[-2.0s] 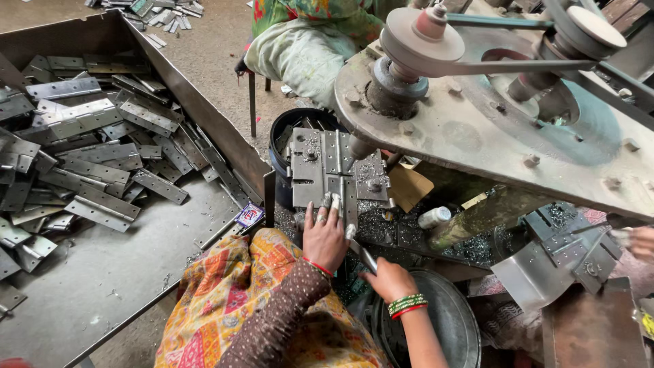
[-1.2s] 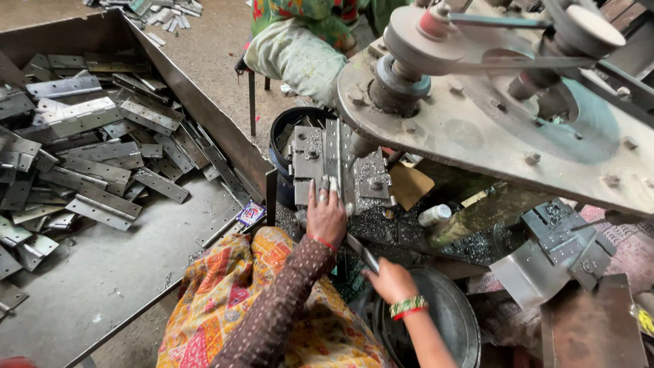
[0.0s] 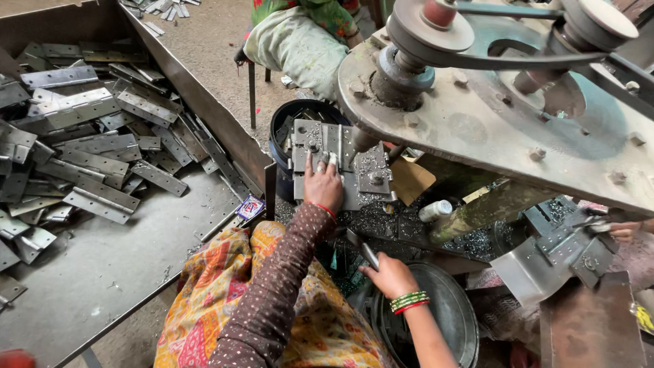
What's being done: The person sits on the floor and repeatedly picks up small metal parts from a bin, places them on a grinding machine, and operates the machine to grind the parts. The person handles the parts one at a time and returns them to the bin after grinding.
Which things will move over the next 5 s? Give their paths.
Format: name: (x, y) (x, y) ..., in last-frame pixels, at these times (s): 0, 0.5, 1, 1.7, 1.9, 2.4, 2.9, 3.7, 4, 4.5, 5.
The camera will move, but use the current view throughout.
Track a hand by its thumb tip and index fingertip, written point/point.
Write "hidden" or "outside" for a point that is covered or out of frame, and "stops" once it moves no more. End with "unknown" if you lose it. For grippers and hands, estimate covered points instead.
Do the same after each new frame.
metal machine lever: (362, 247) (358, 256) (359, 256) (364, 248) (364, 248) (364, 251) (362, 256) (359, 262) (361, 253) stops
steel hinge: (339, 148) (339, 144) (341, 145) (351, 195) (338, 178) (324, 179) (347, 183) (343, 184) (341, 170) (342, 162) (342, 157)
left hand: (337, 180)/(333, 177) (333, 177)/(329, 181) (332, 176)/(329, 182) (354, 209)/(356, 202) (346, 190)/(346, 183) (327, 203)/(312, 180) (351, 214)/(341, 195) (341, 210)/(337, 199) (339, 190)/(335, 181) (340, 184)/(336, 177) (337, 188)/(334, 188)
right hand: (363, 272)/(381, 270) (358, 277)/(374, 281) (359, 279)/(374, 283) (365, 267)/(381, 268) (365, 268)/(383, 269) (365, 269)/(382, 268) (365, 278)/(380, 280) (359, 283)/(372, 282) (364, 274)/(378, 276) stops

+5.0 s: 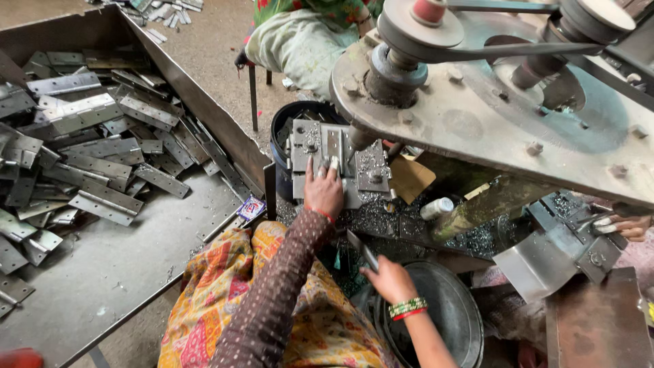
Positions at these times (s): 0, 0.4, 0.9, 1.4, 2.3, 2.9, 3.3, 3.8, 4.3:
steel hinge: (340, 152) (336, 144) (340, 140) (335, 142) (335, 142) (335, 142) (335, 142) (336, 138) (333, 124)
steel hinge: (106, 205) (106, 205) (106, 205) (106, 205) (197, 188) (323, 192) (338, 186) (340, 182) (336, 167)
left hand: (336, 183)/(333, 184) (335, 172)/(330, 174) (335, 168)/(331, 161) (214, 193)/(202, 180) (189, 201)/(160, 181) (334, 222)/(314, 189) (345, 212)/(333, 189) (339, 203)/(335, 192) (333, 197)/(329, 191)
right hand: (363, 271)/(379, 270) (357, 278)/(375, 280) (360, 276)/(372, 278) (367, 264)/(382, 263) (367, 267)/(379, 267) (365, 272)/(382, 266) (366, 277)/(380, 271) (364, 280)/(378, 275) (358, 287)/(370, 284)

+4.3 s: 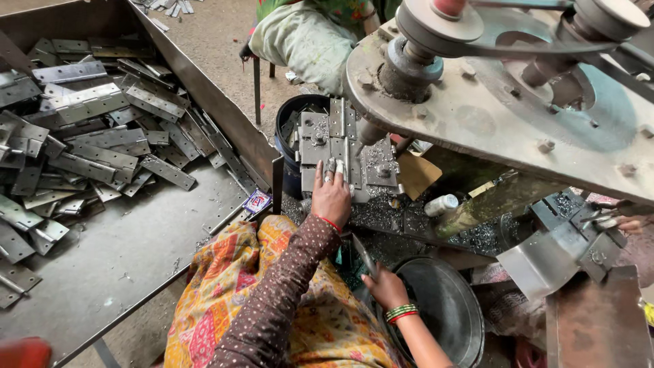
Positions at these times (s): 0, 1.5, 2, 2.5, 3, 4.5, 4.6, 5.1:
metal machine lever: (363, 255) (367, 243) (373, 241) (382, 246) (376, 240) (365, 245) stops
steel hinge: (345, 162) (344, 137) (348, 141) (364, 201) (342, 172) (344, 176) (346, 175) (346, 158)
left hand: (341, 191)/(338, 185) (340, 166)/(338, 163) (344, 171)/(341, 174) (364, 215)/(366, 206) (338, 178)/(337, 172) (341, 203)/(337, 188) (344, 205)/(342, 189) (343, 180)/(339, 167)
right hand: (362, 281)/(373, 279) (368, 266)/(384, 265) (376, 251)/(388, 251) (403, 234)/(407, 231) (397, 238)/(402, 235) (367, 269)/(383, 267) stops

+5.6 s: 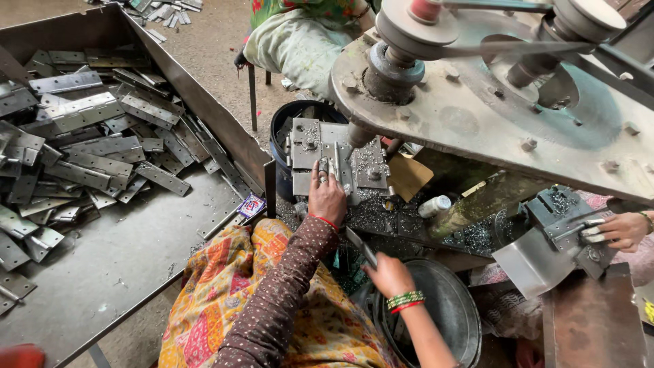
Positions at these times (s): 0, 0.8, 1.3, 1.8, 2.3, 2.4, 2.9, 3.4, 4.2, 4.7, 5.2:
metal machine lever: (361, 245) (356, 259) (359, 254) (362, 249) (376, 255) (369, 242) (372, 244) (373, 241) (364, 243) stops
steel hinge: (336, 165) (339, 155) (339, 141) stops
steel hinge: (162, 178) (162, 178) (162, 178) (162, 178) (162, 178) (162, 178) (139, 174) (170, 200) (172, 197) (172, 202) (196, 175)
left hand: (336, 186)/(331, 182) (337, 178)/(333, 168) (334, 164)/(330, 162) (335, 175)/(329, 173) (309, 197)/(309, 179) (269, 198)/(260, 181) (171, 176)/(135, 172) (174, 215)/(169, 204) (181, 205)/(174, 200) (168, 211)/(159, 203) (191, 183)/(175, 166)
right hand: (363, 267)/(378, 266) (358, 280)/(370, 280) (361, 272)/(376, 275) (362, 273)/(378, 276) (374, 269)/(388, 264) (371, 263)/(387, 254) (371, 262)/(382, 254) (376, 263)/(387, 262) (365, 261)/(377, 263) (362, 259)/(375, 260) (361, 259)/(379, 257)

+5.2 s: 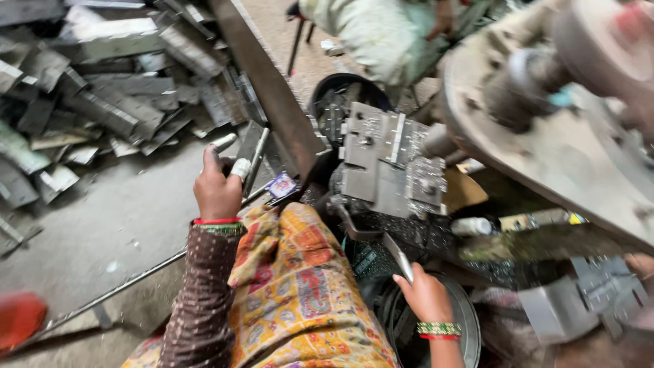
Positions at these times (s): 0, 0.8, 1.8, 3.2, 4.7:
metal machine lever: (398, 256) (402, 258) (391, 260) (385, 265) (412, 266)
steel hinge: (398, 139) (398, 139) (394, 120) hidden hidden
steel hinge: (251, 158) (396, 194) (393, 166) (396, 138) (376, 179)
left hand: (240, 164)/(226, 140) (401, 222)/(389, 198) (389, 194)/(386, 179) (386, 173)/(382, 173) (378, 210)/(371, 183)
right hand: (396, 276)/(415, 277) (400, 285)/(417, 283) (387, 283)/(402, 283) (380, 287)/(392, 287) (424, 269)/(435, 265)

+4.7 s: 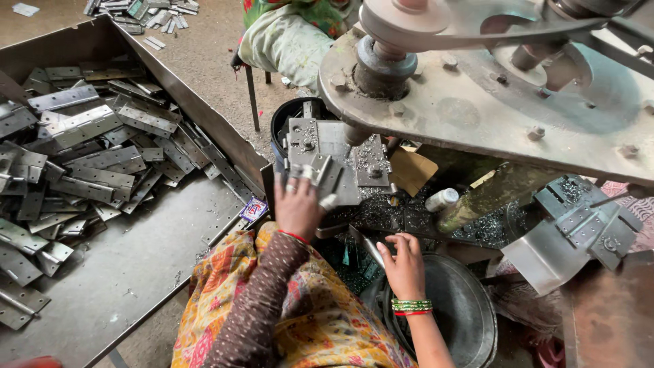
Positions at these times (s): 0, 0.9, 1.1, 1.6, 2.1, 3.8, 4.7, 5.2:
metal machine lever: (368, 244) (362, 242) (358, 253) (364, 240) (364, 242) (387, 245) (368, 245) (365, 245)
steel hinge: (323, 176) (334, 167) (332, 161) (338, 149) (335, 141) (337, 140) (337, 140) (335, 134)
steel hinge: hidden hidden hidden hidden hidden (81, 188) (340, 194) (343, 181)
left hand: (322, 201)/(310, 179) (333, 196)/(329, 186) (331, 183)/(327, 169) (337, 176)/(333, 167) (335, 176)/(332, 175) (103, 203)/(100, 201) (319, 211)/(312, 192) (347, 206)/(335, 192)
right hand: (378, 244)/(389, 238) (364, 264)/(381, 261) (361, 271)/(375, 269) (366, 261)/(381, 259) (366, 265)/(384, 264) (385, 264)/(399, 256) (371, 265)/(387, 262) (367, 268)/(386, 264)

